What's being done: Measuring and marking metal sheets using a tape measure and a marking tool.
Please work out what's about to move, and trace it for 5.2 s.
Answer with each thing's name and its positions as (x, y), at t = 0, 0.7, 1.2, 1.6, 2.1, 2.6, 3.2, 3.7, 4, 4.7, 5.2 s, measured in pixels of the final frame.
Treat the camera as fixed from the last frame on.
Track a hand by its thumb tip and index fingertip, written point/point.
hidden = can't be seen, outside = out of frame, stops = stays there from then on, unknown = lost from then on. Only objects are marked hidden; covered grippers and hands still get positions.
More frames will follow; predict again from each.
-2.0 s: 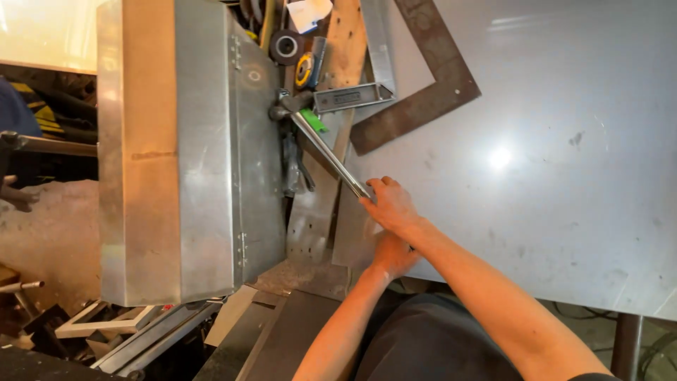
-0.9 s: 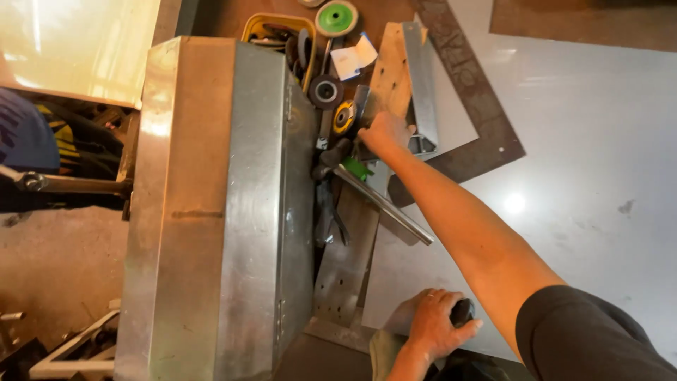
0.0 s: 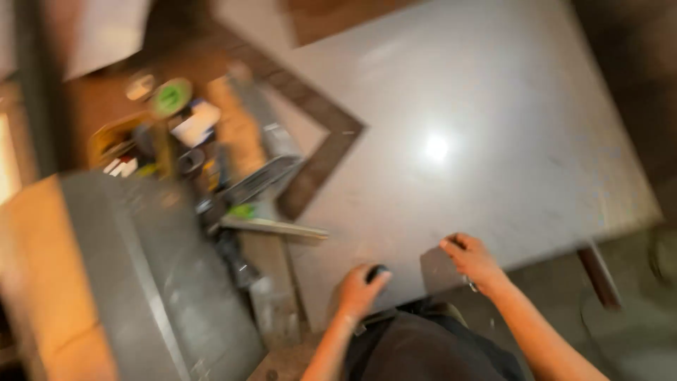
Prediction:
tape measure with yellow blade: (376, 274) (490, 321) (470, 246) (503, 225) (513, 234) (522, 224) (521, 231) (513, 193) (514, 194) (519, 206) (519, 204)
metal scissors used as a scribe: (468, 279) (504, 365) (523, 316) (534, 288) (538, 289) (536, 288) (547, 274) (547, 296) (556, 292) (549, 283) (548, 281)
left hand: (388, 276)/(380, 267) (507, 336)/(493, 318) (477, 257)/(476, 250) (505, 233)/(506, 224) (518, 239)/(517, 232) (524, 230)/(518, 223) (527, 237)/(523, 232) (517, 212)/(511, 193) (519, 218)/(508, 191) (528, 232)/(515, 201) (527, 230)/(515, 199)
right hand: (439, 241)/(438, 245) (495, 325)/(491, 325) (506, 301)/(503, 302) (519, 275)/(524, 276) (531, 279)/(530, 278) (537, 279)/(528, 272) (535, 260)/(542, 267) (529, 284)/(530, 290) (533, 266)/(536, 264) (530, 262)/(529, 256) (530, 261)/(528, 255)

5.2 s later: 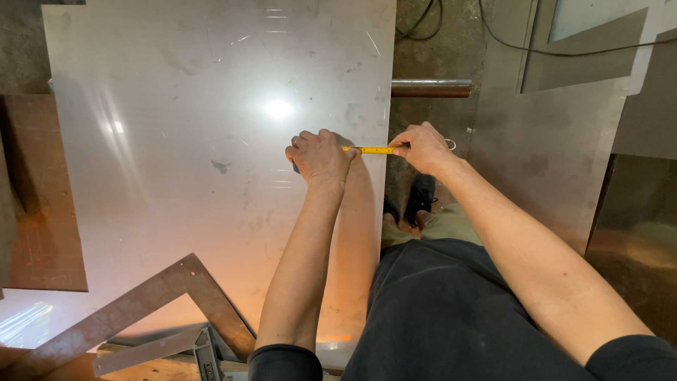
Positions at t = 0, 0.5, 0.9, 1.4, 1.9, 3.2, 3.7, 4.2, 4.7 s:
metal scissors used as a scribe: (423, 145) (422, 145) (423, 142) (402, 168) (394, 162) (394, 157) (399, 163) (394, 162) (394, 162)
right hand: (396, 153)/(391, 148) (395, 153)/(391, 148) (397, 145)/(394, 142) (392, 169)/(397, 162) (388, 164)/(388, 166) (386, 159)/(390, 158) (394, 164)/(394, 160) stops

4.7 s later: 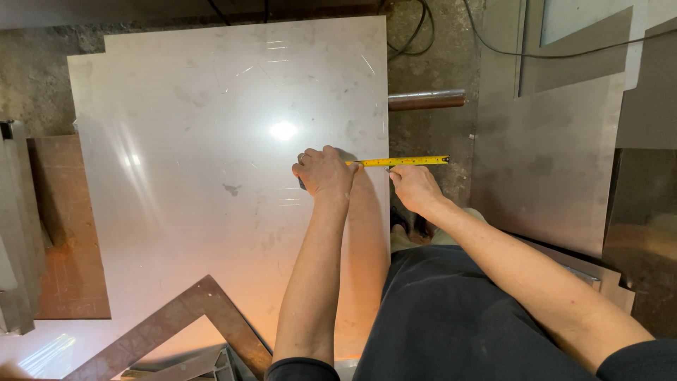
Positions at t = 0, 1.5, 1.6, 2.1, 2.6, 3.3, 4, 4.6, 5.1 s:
metal scissors used as a scribe: (396, 173) (396, 172) (397, 174) (377, 132) (366, 123) (367, 123) (368, 126) (373, 123) (371, 121)
right hand: (392, 174)/(392, 174) (392, 174)/(393, 174) (393, 176)/(393, 174) (383, 140)/(376, 130) (369, 128)/(363, 121) (370, 125)/(365, 119) (371, 131)/(366, 124) (375, 126)/(371, 121) (374, 124)/(368, 118)

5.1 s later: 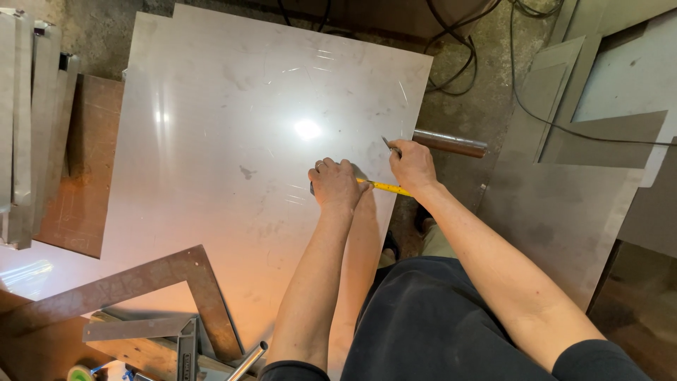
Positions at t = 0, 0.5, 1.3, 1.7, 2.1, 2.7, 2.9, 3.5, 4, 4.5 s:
metal scissors used as a scribe: (392, 148) (392, 149) (392, 151) (393, 150) (438, 150) (452, 149) (451, 138) (451, 134) stops
right hand: (394, 152)/(390, 145) (393, 153)/(390, 146) (393, 154)/(390, 149) (394, 155)/(390, 149) (430, 155)/(439, 159) (449, 154)/(455, 154) (450, 148)/(458, 149) (438, 147)/(459, 145) stops

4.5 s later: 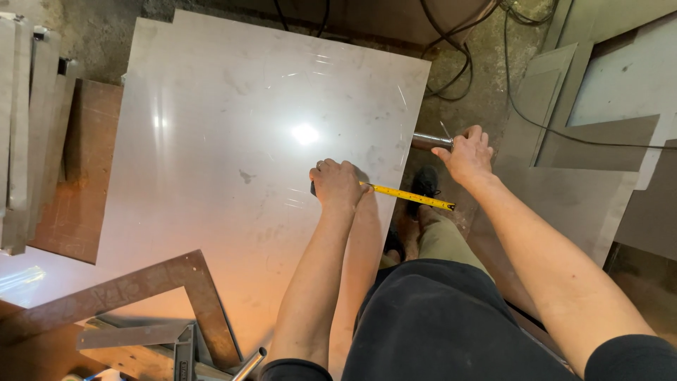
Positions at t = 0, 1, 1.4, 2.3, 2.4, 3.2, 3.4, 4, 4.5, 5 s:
tape measure with yellow blade: (343, 182) (343, 182) (343, 180) (343, 182) (342, 183) (342, 182) (342, 182) (346, 186) (403, 231) (401, 233)
metal scissors used as a scribe: (449, 135) (448, 136) (449, 132) (449, 135) (448, 135) (449, 135) (449, 134) (460, 105) (439, 86) (447, 99)
left hand: (371, 192)/(342, 179) (372, 193)/(342, 178) (372, 193)/(342, 180) (372, 193)/(342, 179) (372, 194)/(341, 179) (371, 192)/(342, 179) (371, 193)/(342, 180) (371, 194)/(346, 183) (411, 238)/(400, 226) (412, 241)/(399, 227)
right hand: (435, 151)/(457, 146) (435, 151)/(457, 147) (435, 149)/(457, 146) (435, 151)/(457, 147) (435, 151)/(457, 147) (435, 151)/(456, 145) (435, 151)/(457, 146) (450, 108)/(446, 118) (422, 95)/(425, 102) (429, 107)/(435, 113)

